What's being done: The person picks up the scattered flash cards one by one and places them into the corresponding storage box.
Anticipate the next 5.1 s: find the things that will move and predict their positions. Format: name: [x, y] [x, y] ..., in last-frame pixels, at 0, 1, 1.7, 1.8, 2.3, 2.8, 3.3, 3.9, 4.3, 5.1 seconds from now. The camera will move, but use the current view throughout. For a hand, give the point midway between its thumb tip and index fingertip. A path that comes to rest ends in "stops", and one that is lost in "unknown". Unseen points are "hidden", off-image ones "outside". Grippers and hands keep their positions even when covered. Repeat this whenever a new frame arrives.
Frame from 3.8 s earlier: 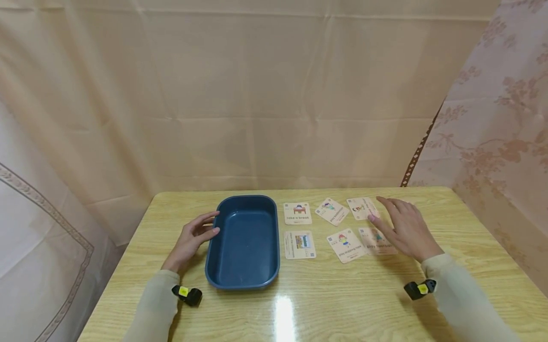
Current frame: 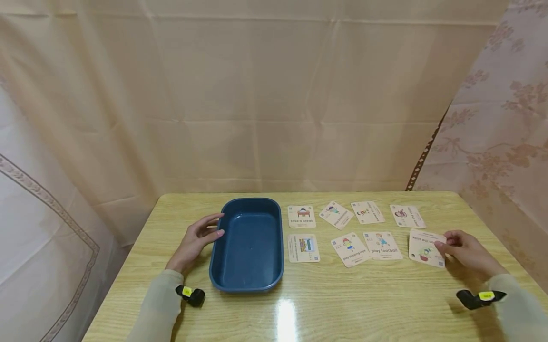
flash card with green and red picture: [426, 248] [428, 245] [415, 236] [411, 236] [389, 230] [361, 229] [341, 223] [315, 223] [302, 221] [283, 224]
right hand: [441, 238] [444, 240] [430, 234] [426, 233] [405, 226] [379, 223] [357, 218] [331, 216] [318, 214] [298, 216]

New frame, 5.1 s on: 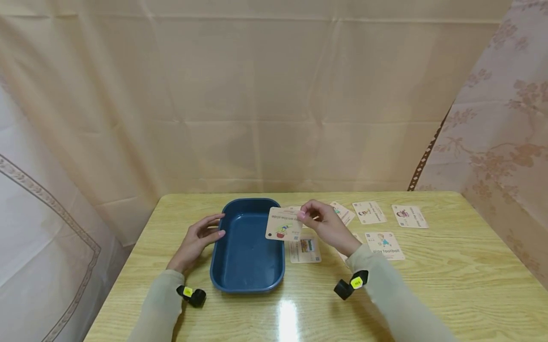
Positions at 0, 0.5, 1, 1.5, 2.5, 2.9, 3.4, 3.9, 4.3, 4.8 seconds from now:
flash card with green and red picture: [284, 224] [273, 226] [266, 233] [264, 240] [255, 248] stops
right hand: [299, 216] [288, 218] [280, 225] [276, 235] [289, 236] [301, 236] [323, 236] [347, 237] [362, 237] [378, 238]

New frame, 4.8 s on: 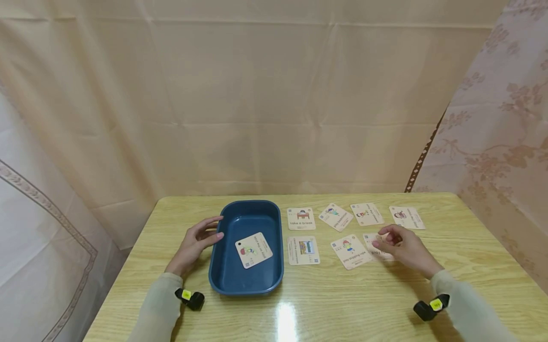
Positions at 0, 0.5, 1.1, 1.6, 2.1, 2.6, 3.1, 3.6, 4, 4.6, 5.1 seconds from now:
"play football" flash card: [379, 247] [379, 247] [380, 245] [380, 245] [381, 245] [384, 246] [386, 247] [387, 248] [387, 244] [385, 240] [379, 236]
right hand: [376, 239] [381, 247] [383, 247] [383, 247] [385, 248] [390, 245] [397, 242] [399, 242] [399, 242] [399, 237] [393, 233]

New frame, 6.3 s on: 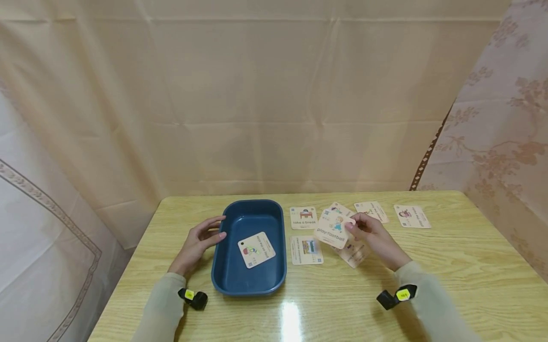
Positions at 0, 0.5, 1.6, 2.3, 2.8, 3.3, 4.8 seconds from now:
"play football" flash card: [334, 228] [311, 229] [275, 230] [269, 236] [267, 252] [255, 258] [255, 258]
right hand: [347, 226] [325, 225] [290, 225] [283, 234] [282, 238] [294, 240] [351, 248]

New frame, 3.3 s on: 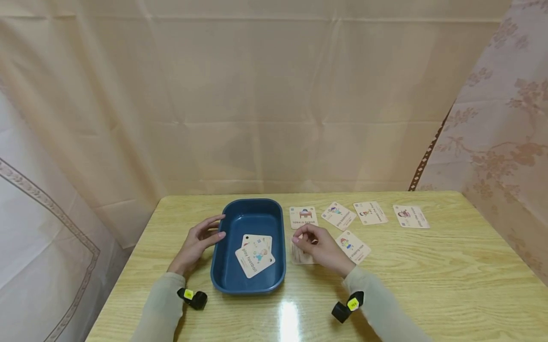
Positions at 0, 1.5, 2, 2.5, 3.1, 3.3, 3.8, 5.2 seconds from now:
right hand: [294, 239] [350, 248] [350, 248] [353, 248] [356, 248] [357, 246] [362, 244] [359, 242]

